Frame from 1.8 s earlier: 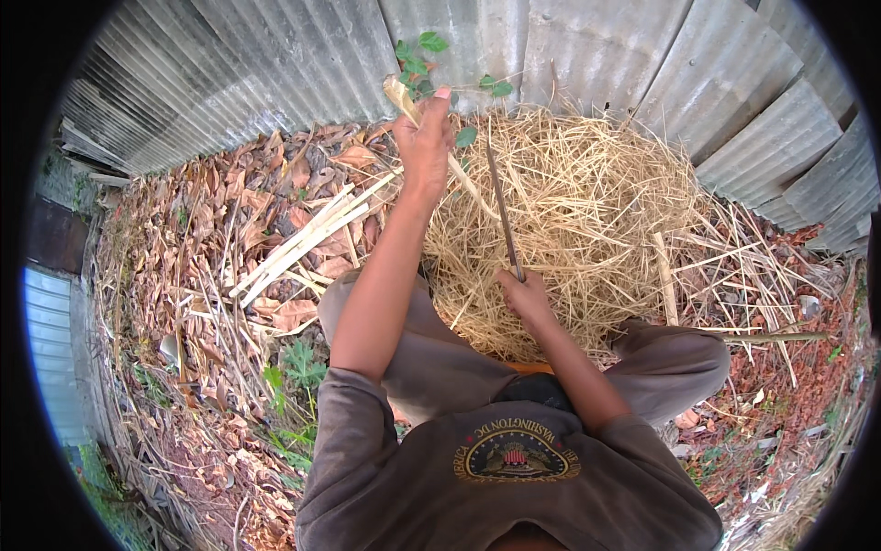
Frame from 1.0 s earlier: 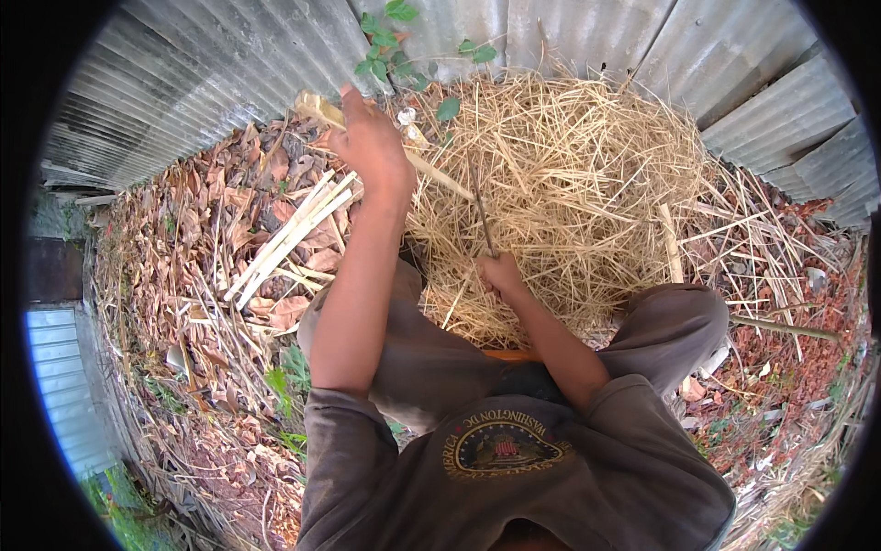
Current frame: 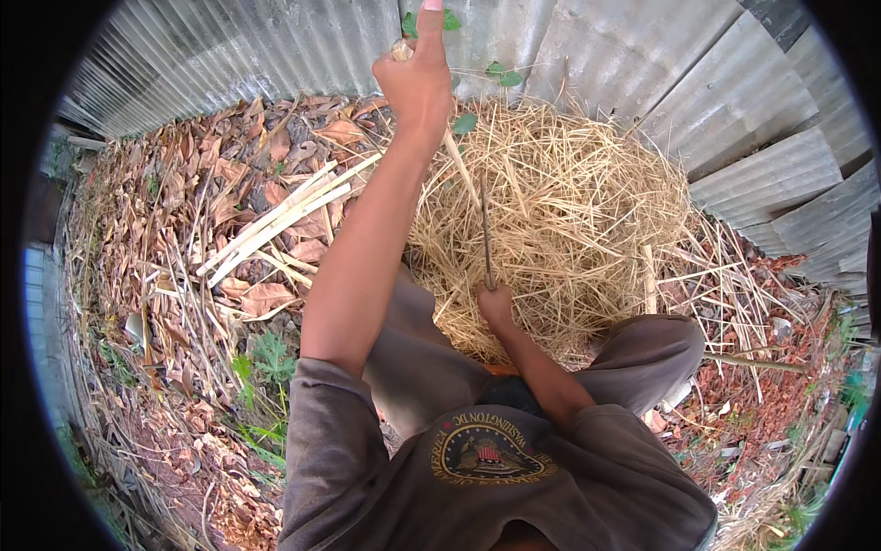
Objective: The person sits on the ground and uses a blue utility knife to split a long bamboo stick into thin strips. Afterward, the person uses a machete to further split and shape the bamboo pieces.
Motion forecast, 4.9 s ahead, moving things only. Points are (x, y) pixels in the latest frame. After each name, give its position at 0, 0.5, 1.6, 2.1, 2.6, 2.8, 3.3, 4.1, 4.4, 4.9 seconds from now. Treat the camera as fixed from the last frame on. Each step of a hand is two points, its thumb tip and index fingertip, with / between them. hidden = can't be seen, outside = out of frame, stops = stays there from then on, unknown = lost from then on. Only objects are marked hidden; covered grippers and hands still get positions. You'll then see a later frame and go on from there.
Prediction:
pale bamboo strip: (449, 142) (435, 62) (449, 59) (468, 60) (425, 59) (412, 61) (437, 139) (392, 162) (374, 153) (393, 149)
machete: (486, 237) (480, 258) (506, 206) (495, 224) (491, 238) (576, 135) (529, 166) (395, 190) (446, 224) (429, 204)
left hand: (426, 15)/(424, 62) (452, 11)/(426, 47) (470, 42)/(475, 89) (475, 56)/(484, 85) (439, 44)/(456, 70) (417, 49)/(439, 77) (411, 37)/(429, 69) (311, 93)/(334, 106) (310, 91)/(329, 99) (324, 80)/(341, 97)
right hand: (479, 277)/(482, 285) (479, 270)/(484, 280) (497, 260)/(507, 265) (494, 276)/(501, 281) (488, 282)/(493, 287) (523, 230)/(530, 239) (502, 242)/(508, 250) (419, 257)/(420, 259) (440, 257)/(441, 262) (427, 248)/(433, 254)

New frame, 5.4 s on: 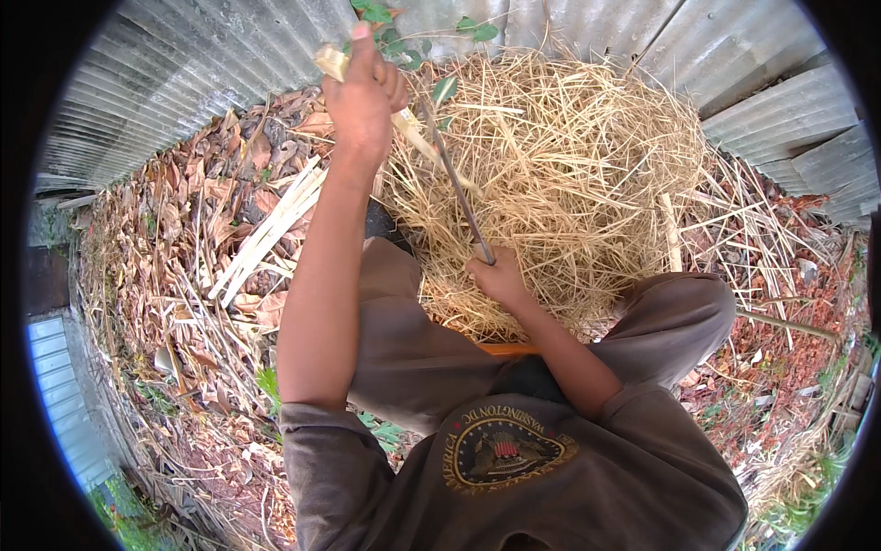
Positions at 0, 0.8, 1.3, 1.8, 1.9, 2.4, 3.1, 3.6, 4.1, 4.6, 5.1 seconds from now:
pale bamboo strip: (406, 124) (379, 155) (377, 156) (370, 153) (368, 158) (364, 126) (372, 121) (357, 137) (370, 131) (426, 109) (426, 118)
machete: (456, 186) (423, 204) (471, 223) (436, 210) (445, 214) (432, 222) (446, 210) (398, 190) (454, 228) (446, 157) (423, 159)
left hand: (346, 32)/(353, 88) (283, 91)/(298, 144) (282, 95)/(300, 146) (277, 99)/(299, 133) (271, 108)/(294, 130) (280, 74)/(293, 77) (309, 69)/(307, 75) (295, 125)/(284, 128) (285, 80)/(289, 84) (369, 6)/(372, 47) (309, 18)/(364, 65)
right hand: (474, 256)/(485, 267) (467, 273)/(469, 274) (478, 263)/(482, 268) (462, 270)/(473, 280) (462, 268)/(471, 278) (434, 265)/(445, 274) (439, 257)/(447, 267) (421, 262)/(431, 269) (446, 256)/(450, 263) (437, 223)/(443, 235) (428, 223)/(439, 241)

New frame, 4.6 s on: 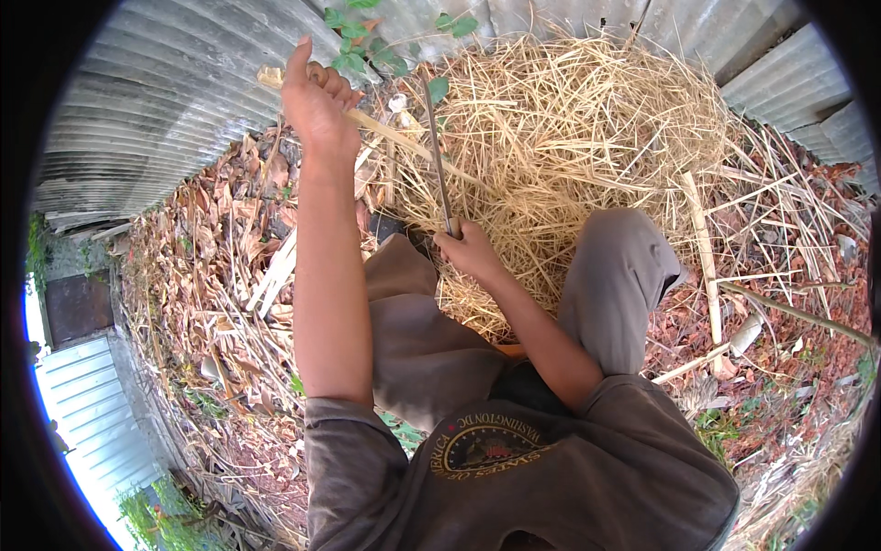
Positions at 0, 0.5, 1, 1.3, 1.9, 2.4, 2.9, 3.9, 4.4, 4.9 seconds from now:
pale bamboo strip: (383, 129) (381, 140) (366, 158) (362, 155) (355, 163) (358, 159) (337, 172) (339, 173) (348, 171) (346, 169)
machete: (439, 163) (414, 168) (410, 201) (476, 228) (453, 218) (457, 205) (469, 190) (468, 215) (489, 218) (486, 214)
left hand: (303, 44)/(313, 84) (242, 80)/(310, 102) (239, 109)/(286, 122) (232, 112)/(281, 135) (227, 127)/(279, 126) (231, 121)/(281, 131) (216, 153)/(255, 141) (216, 158)/(255, 165) (217, 149)/(270, 159) (219, 143)/(272, 145)
right hand: (437, 230)/(446, 241) (426, 232)/(439, 248) (426, 245)/(435, 256) (463, 254)/(468, 268) (449, 252)/(456, 261) (458, 246)/(464, 257) (461, 234)/(465, 245) (464, 243)/(473, 252) (493, 250)/(500, 261) (492, 258)/(502, 275)

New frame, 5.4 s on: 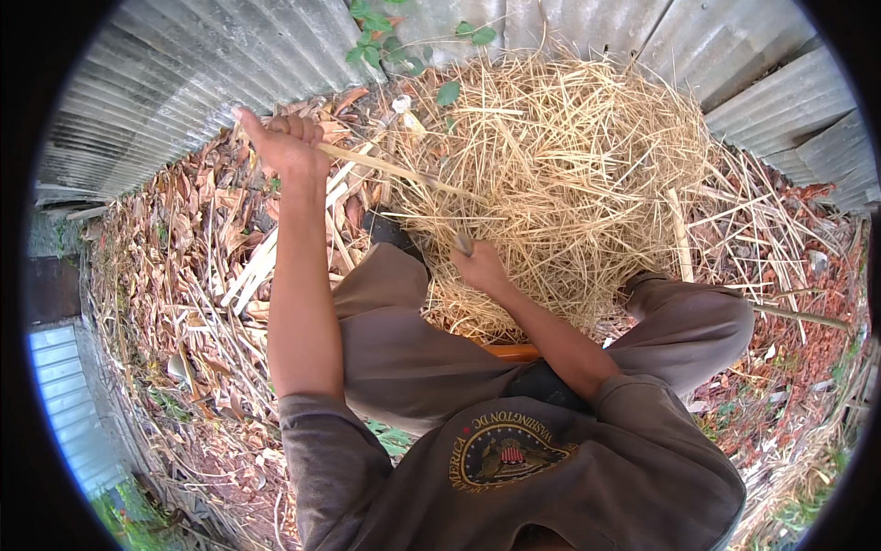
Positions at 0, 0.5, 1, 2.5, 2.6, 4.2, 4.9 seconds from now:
pale bamboo strip: (369, 161) (369, 165) (366, 171) (365, 162) (365, 161) (310, 168) (401, 376)
machete: (449, 223) (452, 223) (413, 205) (441, 209) (436, 210) (642, 222) (744, 231)
left hand: (233, 118)/(276, 140) (226, 134)/(269, 153) (221, 148)/(262, 165) (221, 134)/(262, 144) (222, 133)/(263, 145) (128, 427)/(152, 421) (152, 463)/(207, 453)
right hand: (450, 253)/(458, 265) (456, 251)/(465, 262) (451, 250)/(458, 258) (470, 257)/(480, 268) (472, 259)/(482, 270) (653, 332)/(661, 329) (729, 281)/(727, 285)

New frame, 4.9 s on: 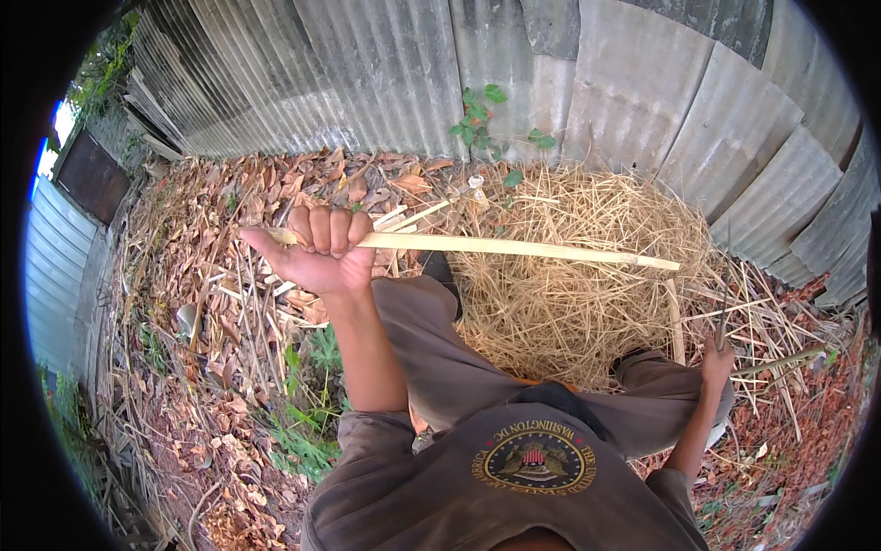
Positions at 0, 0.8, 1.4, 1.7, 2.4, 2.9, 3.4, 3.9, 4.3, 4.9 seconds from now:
pale bamboo strip: (471, 244) (508, 231) (601, 184) (669, 178) (464, 253) (410, 148) (443, 158) (438, 164) (438, 168) (412, 107)
machete: (724, 296) (756, 332) (596, 265) (665, 164) (550, 244) (564, 284) (532, 246) (533, 249) (531, 209) (547, 233)
left hand: (239, 236)/(306, 248) (415, 106)/(471, 143) outside/(629, 53) (504, 180)/(526, 184) (353, 254)/(397, 257) (388, 109)/(399, 143) (426, 122)/(436, 148) (418, 130)/(428, 150) (433, 141)/(444, 163) (399, 65)/(409, 97)
right hand: (711, 340)/(711, 346) (728, 377)/(727, 378) (575, 300)/(576, 303) (625, 240)/(623, 259) (532, 250)/(526, 263) (555, 310)/(555, 325) (526, 283)/(534, 296) (527, 266)/(534, 275) (522, 253)/(527, 260) (538, 273)/(544, 285)

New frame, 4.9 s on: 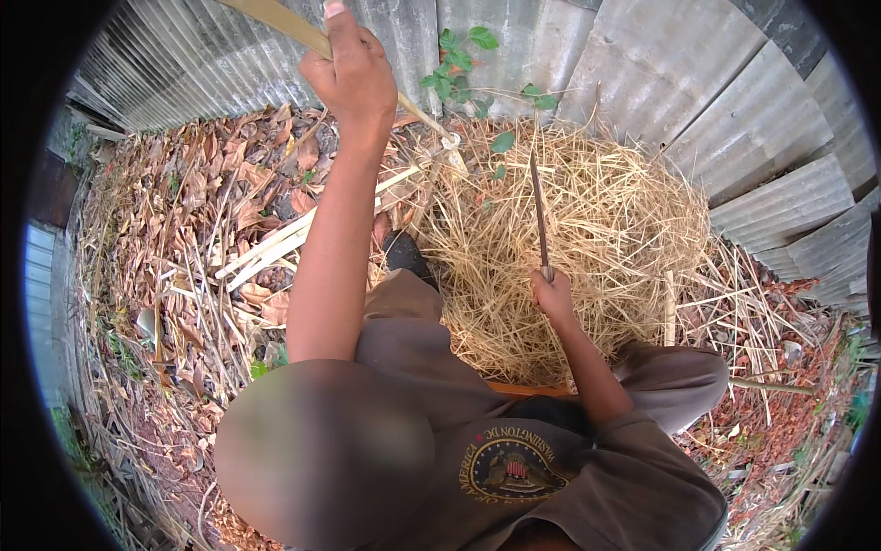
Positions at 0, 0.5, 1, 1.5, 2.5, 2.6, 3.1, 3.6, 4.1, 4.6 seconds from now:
pale bamboo strip: (369, 77) (414, 104) (352, 146) (344, 164) (376, 118) (376, 116) (368, 101) (379, 111) (365, 134) (365, 137)
machete: (541, 220) (502, 180) (479, 212) (503, 191) (526, 170) (521, 203) (547, 200) (523, 186) (502, 224) (479, 215)
left hand: (347, 6)/(364, 60) (402, 59)/(422, 96) (289, 115)/(310, 123) (284, 134)/(293, 139) (336, 71)/(359, 92) (341, 68)/(364, 89) (326, 60)/(346, 84) (340, 73)/(365, 97) (315, 100)/(337, 118) (314, 102)/(339, 119)
right hand: (529, 269)/(537, 283) (495, 231)/(503, 247) (474, 233)/(480, 244) (486, 240)/(490, 248) (488, 232)/(490, 231) (484, 256)/(487, 256) (531, 240)/(535, 249) (508, 247)/(514, 261) (492, 247)/(499, 259) (488, 249)/(490, 254)

